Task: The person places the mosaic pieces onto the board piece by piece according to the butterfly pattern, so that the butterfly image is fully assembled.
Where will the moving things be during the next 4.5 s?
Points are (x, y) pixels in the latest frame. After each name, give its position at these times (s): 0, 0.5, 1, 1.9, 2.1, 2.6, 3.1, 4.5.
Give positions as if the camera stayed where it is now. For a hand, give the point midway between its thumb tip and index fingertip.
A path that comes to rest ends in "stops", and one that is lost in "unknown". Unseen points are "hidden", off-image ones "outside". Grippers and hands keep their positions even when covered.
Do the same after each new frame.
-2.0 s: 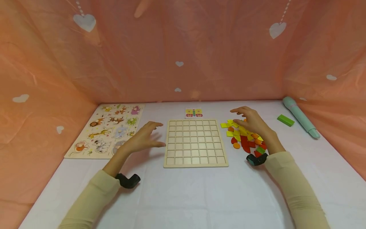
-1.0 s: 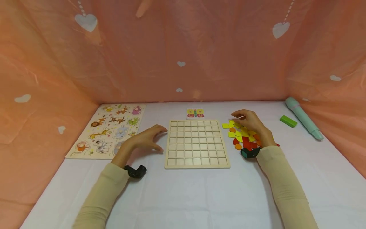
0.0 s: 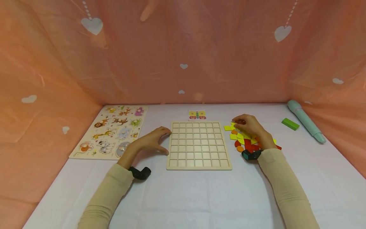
yellow quarter-circle tile: (234, 124) (233, 124) (234, 123) (225, 116) (206, 115) (176, 127) stops
right hand: (232, 123) (231, 123) (231, 124) (222, 117) (204, 116) (174, 126) (172, 130) (193, 119)

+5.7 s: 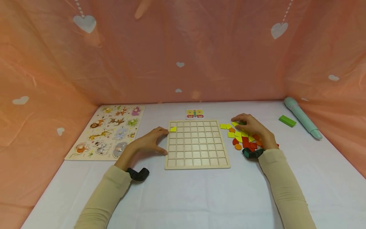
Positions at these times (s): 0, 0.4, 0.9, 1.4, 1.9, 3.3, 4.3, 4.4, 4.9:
yellow square tile: (235, 123) (232, 119) (189, 116) (180, 128) stops
yellow quarter-circle tile: (229, 127) (229, 127) (229, 127) (229, 127) (229, 127) (229, 127) (225, 115) (220, 112) (190, 117)
right hand: (232, 124) (228, 119) (186, 117) (176, 128) (176, 129) (228, 125) (221, 116) (216, 114) (186, 119)

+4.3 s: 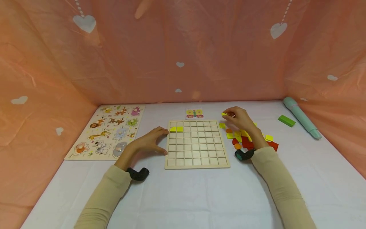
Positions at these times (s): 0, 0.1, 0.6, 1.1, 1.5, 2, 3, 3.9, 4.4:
yellow quarter-circle tile: (224, 114) (219, 112) (189, 117) (187, 127) stops
orange round tile: (248, 121) (248, 121) (248, 121) (248, 121) (248, 121) (248, 121) (248, 121) (248, 121) (219, 108)
right hand: (221, 116) (215, 113) (186, 119) (183, 128) (184, 129) (184, 129) (243, 117) (245, 120) (216, 109)

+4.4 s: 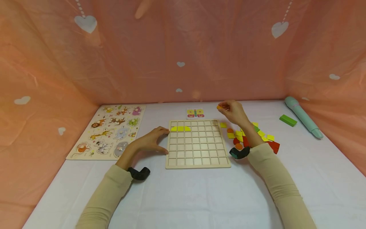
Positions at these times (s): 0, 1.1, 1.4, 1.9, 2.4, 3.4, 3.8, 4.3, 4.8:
orange round tile: (220, 107) (194, 128) stops
yellow quarter-circle tile: (252, 138) (252, 138) (252, 138) (252, 138) (252, 138) (252, 138) (252, 135) (251, 132) (215, 120)
right hand: (217, 108) (191, 128) (191, 128) (199, 119) (231, 120) (249, 139) (248, 137) (248, 133) (213, 121)

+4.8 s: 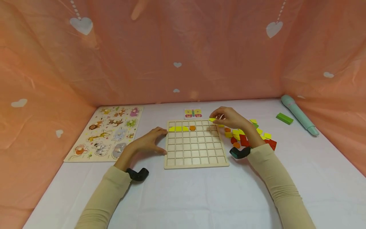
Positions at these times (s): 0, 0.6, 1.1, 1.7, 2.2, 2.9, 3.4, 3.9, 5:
yellow quarter-circle tile: (213, 120) (199, 127) stops
yellow square tile: (241, 128) (241, 128) (241, 128) (241, 128) (241, 128) (241, 128) (238, 126) (234, 119) (205, 127)
right hand: (211, 121) (196, 128) (196, 128) (198, 128) (221, 119) (239, 127) (235, 127) (231, 120) (202, 127)

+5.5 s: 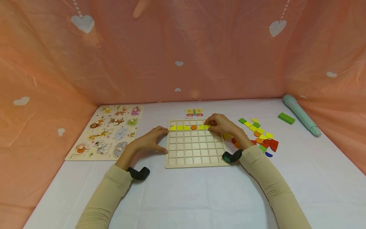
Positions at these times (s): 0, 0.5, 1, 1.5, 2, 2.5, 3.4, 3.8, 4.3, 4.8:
yellow quarter-circle tile: (255, 120) (255, 120) (255, 120) (255, 120) (255, 121) (257, 122) (232, 111) (214, 122) (214, 126) (214, 127)
right hand: (204, 127) (206, 124) (239, 111) (249, 117) (251, 118) (254, 122) (230, 113) (213, 123) (212, 128) (213, 127)

